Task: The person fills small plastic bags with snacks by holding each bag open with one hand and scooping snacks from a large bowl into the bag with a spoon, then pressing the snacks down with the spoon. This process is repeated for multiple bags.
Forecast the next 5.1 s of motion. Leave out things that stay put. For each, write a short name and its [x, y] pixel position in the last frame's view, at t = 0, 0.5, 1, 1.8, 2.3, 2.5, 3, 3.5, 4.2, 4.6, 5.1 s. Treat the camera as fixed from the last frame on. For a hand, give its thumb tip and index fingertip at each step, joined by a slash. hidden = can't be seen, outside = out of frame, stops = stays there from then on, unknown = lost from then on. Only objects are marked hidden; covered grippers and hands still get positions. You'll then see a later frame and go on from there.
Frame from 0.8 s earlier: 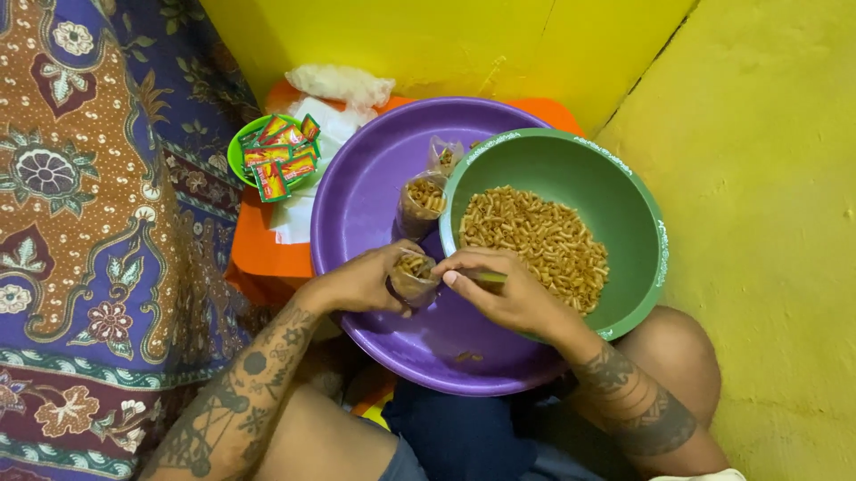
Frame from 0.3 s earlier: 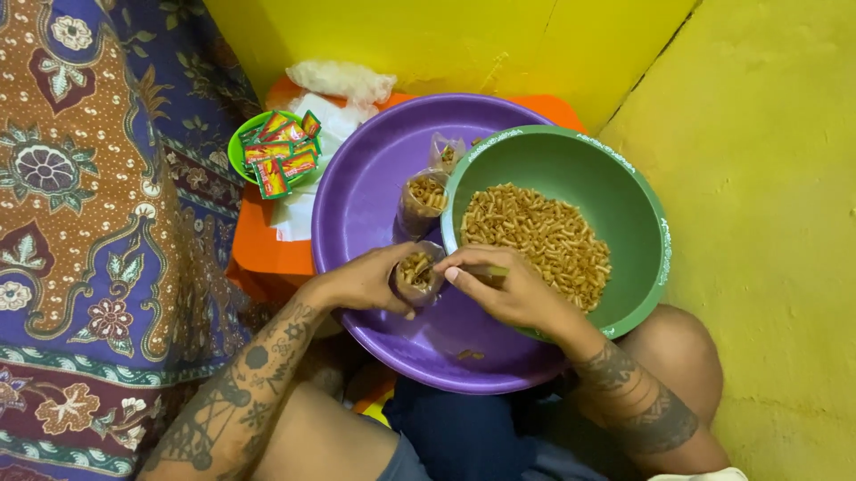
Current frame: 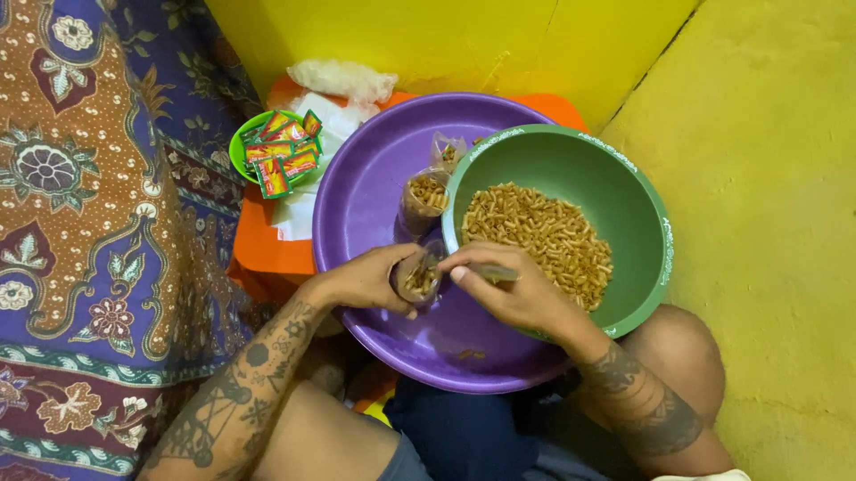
small clear plastic bag of snacks: [417, 279] [418, 277] [392, 246] [424, 256] [433, 263] [426, 267] [415, 275] [426, 264] [423, 263] [421, 263] [420, 254]
metal spoon: [464, 269] [467, 265] [588, 187] [570, 197] [481, 217] [469, 234] [460, 257] [471, 237] [491, 238] [481, 246] [489, 238]
left hand: [413, 322]/[428, 266] [414, 316]/[430, 269] [402, 294]/[425, 250] [429, 309]/[435, 258] [437, 320]/[443, 276] [436, 321]/[443, 275] [431, 333]/[443, 268] [443, 311]/[443, 262] [446, 306]/[437, 264] [442, 296]/[435, 249] [440, 286]/[433, 242]
right hand: [456, 272]/[440, 273] [461, 270]/[447, 268] [607, 176]/[578, 178] [579, 183]/[562, 195] [479, 212]/[461, 227] [468, 234]/[449, 245] [464, 260]/[451, 256] [455, 246]/[443, 246] [473, 243]/[465, 241] [462, 253]/[454, 251] [475, 240]/[463, 234]

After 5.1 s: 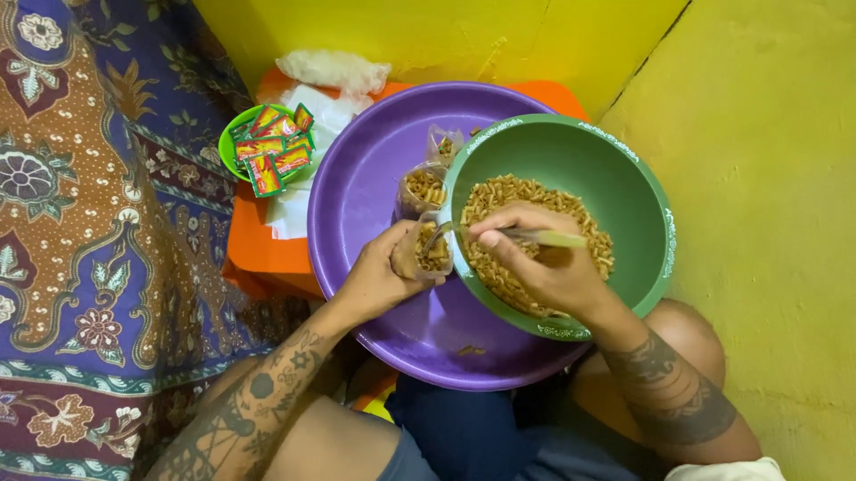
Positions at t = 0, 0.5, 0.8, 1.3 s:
metal spoon: [498, 232] [491, 236] [513, 198] [492, 238]
left hand: [446, 282]/[436, 237] [449, 285]/[437, 233] [452, 283]/[438, 233] [456, 307]/[443, 242]
right hand: [483, 235]/[470, 229] [473, 240]/[458, 239] [512, 199]/[482, 187] [465, 237]/[458, 237]

